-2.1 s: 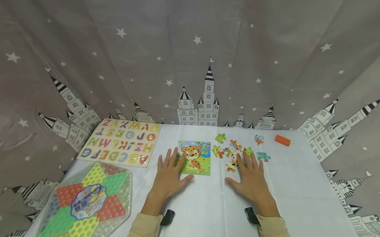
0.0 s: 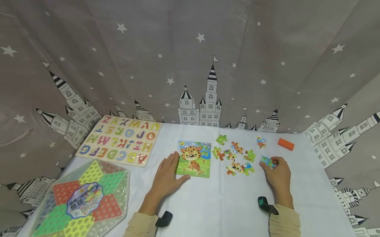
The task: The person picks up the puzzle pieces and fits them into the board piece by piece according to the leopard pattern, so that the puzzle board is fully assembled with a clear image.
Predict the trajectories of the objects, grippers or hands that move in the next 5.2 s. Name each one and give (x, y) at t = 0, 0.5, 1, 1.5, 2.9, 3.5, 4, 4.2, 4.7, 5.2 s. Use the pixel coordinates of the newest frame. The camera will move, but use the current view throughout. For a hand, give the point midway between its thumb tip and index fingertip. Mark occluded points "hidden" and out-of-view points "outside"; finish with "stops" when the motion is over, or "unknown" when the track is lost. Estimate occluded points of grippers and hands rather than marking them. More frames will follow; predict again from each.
blue sky and foliage puzzle piece: (268, 162) (249, 160) (206, 158) (205, 156) (205, 147) stops
blue and green edge puzzle piece: (248, 169) (248, 169) (248, 169) (248, 169) (248, 169) (248, 169) (249, 168) (249, 168) (248, 169) (206, 162)
right hand: (260, 161) (245, 157) (204, 159) (198, 160) (206, 149) (247, 160) (240, 166) (240, 167) (241, 164) (206, 157)

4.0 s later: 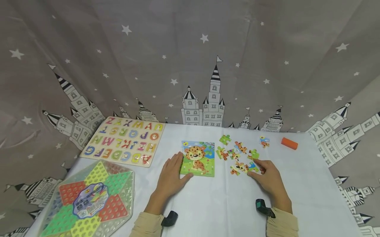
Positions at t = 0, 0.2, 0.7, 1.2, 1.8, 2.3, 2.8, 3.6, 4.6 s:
blue and green edge puzzle piece: (253, 167) (253, 168) (252, 169) (210, 162) (208, 157) stops
leopard face puzzle piece: (239, 169) (239, 169) (239, 169) hidden hidden hidden hidden (238, 167) (202, 163)
right hand: (244, 166) (243, 166) (245, 163) (209, 157) (203, 155) (202, 155) (216, 153) (231, 167) (196, 154)

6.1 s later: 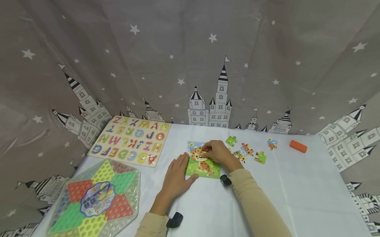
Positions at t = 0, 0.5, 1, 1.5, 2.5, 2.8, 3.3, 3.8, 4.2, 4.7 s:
green corner puzzle piece with orange patch: (261, 157) (261, 157) (262, 156) (261, 159) (239, 159) (216, 167) (212, 167) (213, 169) (213, 170) (214, 172)
right hand: (194, 153) (210, 147) (253, 155) (252, 159) (234, 158) (210, 161) (205, 164) (205, 164) (205, 164) (225, 152)

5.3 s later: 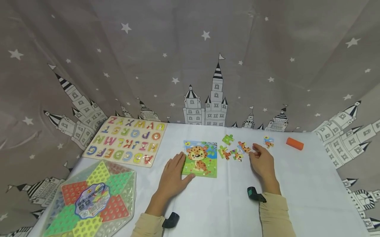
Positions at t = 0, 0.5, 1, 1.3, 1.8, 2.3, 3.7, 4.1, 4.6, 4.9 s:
leopard cheek edge puzzle piece: (236, 155) (236, 155) (237, 155) (237, 155) (238, 154) (214, 157) (190, 157) stops
right hand: (245, 148) (238, 150) (231, 156) (231, 156) (231, 157) (212, 152) (186, 156) (197, 152) (219, 153) (219, 152)

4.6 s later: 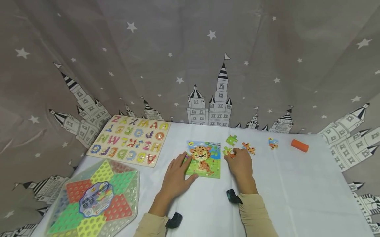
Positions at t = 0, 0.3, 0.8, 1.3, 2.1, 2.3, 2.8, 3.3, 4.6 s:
leopard paws and grass puzzle piece: (228, 153) (229, 154) (201, 164) (199, 167) (199, 167) (200, 168) (203, 171) stops
spotted leopard forehead puzzle piece: (249, 148) (249, 148) (249, 148) (249, 148) (249, 148) (249, 148) (247, 148) (249, 149) (236, 148)
right hand: (223, 153) (222, 152) (197, 161) (193, 164) (193, 165) (194, 164) (237, 147) (244, 150) (230, 144)

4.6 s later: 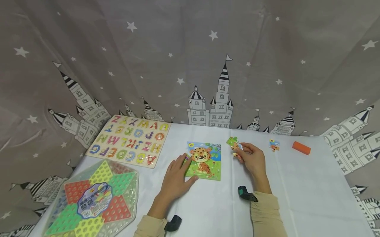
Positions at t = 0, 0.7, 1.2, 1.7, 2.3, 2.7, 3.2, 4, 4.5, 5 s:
spotted leopard forehead puzzle piece: (237, 149) (202, 151) (201, 149) (202, 150) (204, 150) (204, 150) (204, 150) (204, 150) (204, 150) hidden
leopard ear and sky puzzle piece: (275, 145) (275, 145) (275, 145) (275, 145) (275, 145) (274, 143) (274, 144) (271, 148) (245, 147) (194, 148)
right hand: (231, 146) (195, 145) (194, 146) (195, 148) (224, 140) (263, 140) (267, 144) (263, 148) (239, 141) (188, 144)

